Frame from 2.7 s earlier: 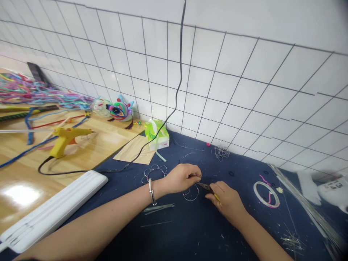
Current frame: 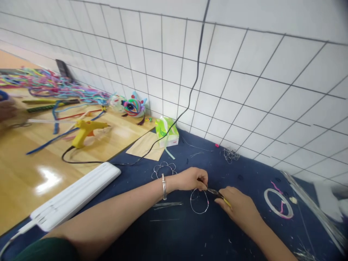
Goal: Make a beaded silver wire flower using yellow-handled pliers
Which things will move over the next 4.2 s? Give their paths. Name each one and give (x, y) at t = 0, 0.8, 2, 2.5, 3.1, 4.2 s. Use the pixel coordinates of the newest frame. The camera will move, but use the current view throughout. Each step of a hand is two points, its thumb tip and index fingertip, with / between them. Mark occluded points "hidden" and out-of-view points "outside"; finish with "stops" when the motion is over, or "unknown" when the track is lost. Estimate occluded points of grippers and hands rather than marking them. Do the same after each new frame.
yellow-handled pliers: (220, 195) (220, 197) (238, 218) stops
left hand: (207, 190)/(207, 187) (205, 188)/(209, 189) (204, 184)/(207, 185) (203, 183)/(206, 185) (207, 185)/(208, 187) (209, 185)/(210, 187)
right hand: (220, 199)/(221, 197) (219, 204)/(221, 198) (213, 188)/(213, 190) (216, 186)/(215, 187) (214, 181)/(212, 182) (214, 182)/(213, 182)

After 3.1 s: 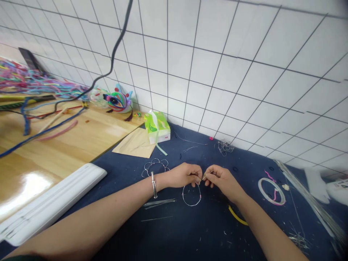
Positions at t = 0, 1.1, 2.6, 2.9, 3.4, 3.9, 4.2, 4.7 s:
silver wire ring with partial petals: (192, 194) (192, 196) (198, 184) (195, 186) (198, 186) (201, 182) stops
left hand: (200, 180)/(201, 182) (202, 180)/(203, 182) (201, 165)/(200, 168) (200, 166)/(201, 168) (203, 174)/(202, 169) (200, 170)/(201, 170) (200, 172)/(202, 172) (200, 167)/(201, 170)

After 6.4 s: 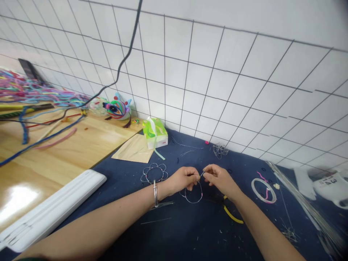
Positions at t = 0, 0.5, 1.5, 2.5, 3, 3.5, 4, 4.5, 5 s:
yellow-handled pliers: (226, 207) (222, 210) (215, 190) (218, 189) (219, 188) (219, 189) (219, 191) (220, 193) (221, 189)
silver wire ring with partial petals: (194, 192) (195, 190) (196, 185) (202, 184) (204, 184) (204, 185) stops
left hand: (200, 177)/(199, 182) (198, 174)/(198, 179) (198, 171)/(198, 176) (201, 173)/(202, 176) stops
right hand: (206, 175)/(204, 173) (230, 216)/(222, 202) (211, 192)/(214, 184) (215, 190)/(219, 185) (216, 189)/(221, 184) (216, 191)/(220, 184) (214, 193)/(220, 190) (215, 195)/(220, 191) (218, 191)/(221, 187)

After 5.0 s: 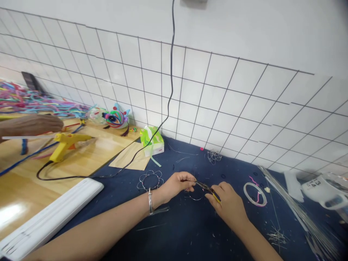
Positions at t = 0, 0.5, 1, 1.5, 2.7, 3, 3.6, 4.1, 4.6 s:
silver wire ring with partial petals: (196, 191) (195, 195) (196, 194) (196, 193) (197, 194) (196, 193) (195, 196) (195, 195) (194, 198)

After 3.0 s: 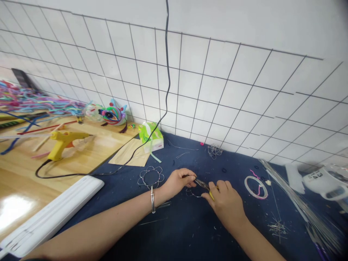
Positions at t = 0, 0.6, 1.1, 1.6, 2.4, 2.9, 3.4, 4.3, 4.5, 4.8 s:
yellow-handled pliers: (208, 189) (209, 190) (207, 190) (209, 190) (207, 193) (206, 195) (211, 190) (215, 184) (215, 186) (213, 189)
silver wire ring with partial petals: (197, 188) (196, 190) (195, 190) (195, 193) (196, 193) (196, 190) (194, 188) (196, 181) (197, 186) (199, 194)
left hand: (196, 177)/(196, 177) (195, 178)/(195, 180) (194, 177)/(193, 178) (194, 178)/(194, 179) (194, 179)/(194, 180) (194, 176)/(194, 177) (193, 180)/(194, 181) (193, 174)/(195, 177) (194, 177)/(196, 180) (197, 185)/(200, 188)
right hand: (206, 193)/(211, 185) (208, 193)/(210, 183) (209, 193)/(209, 183) (208, 192)/(208, 187) (207, 195)/(206, 196) (206, 197)/(206, 198) (210, 192)/(209, 188) (214, 187)/(212, 184) (211, 190)/(211, 182) (209, 193)/(208, 184)

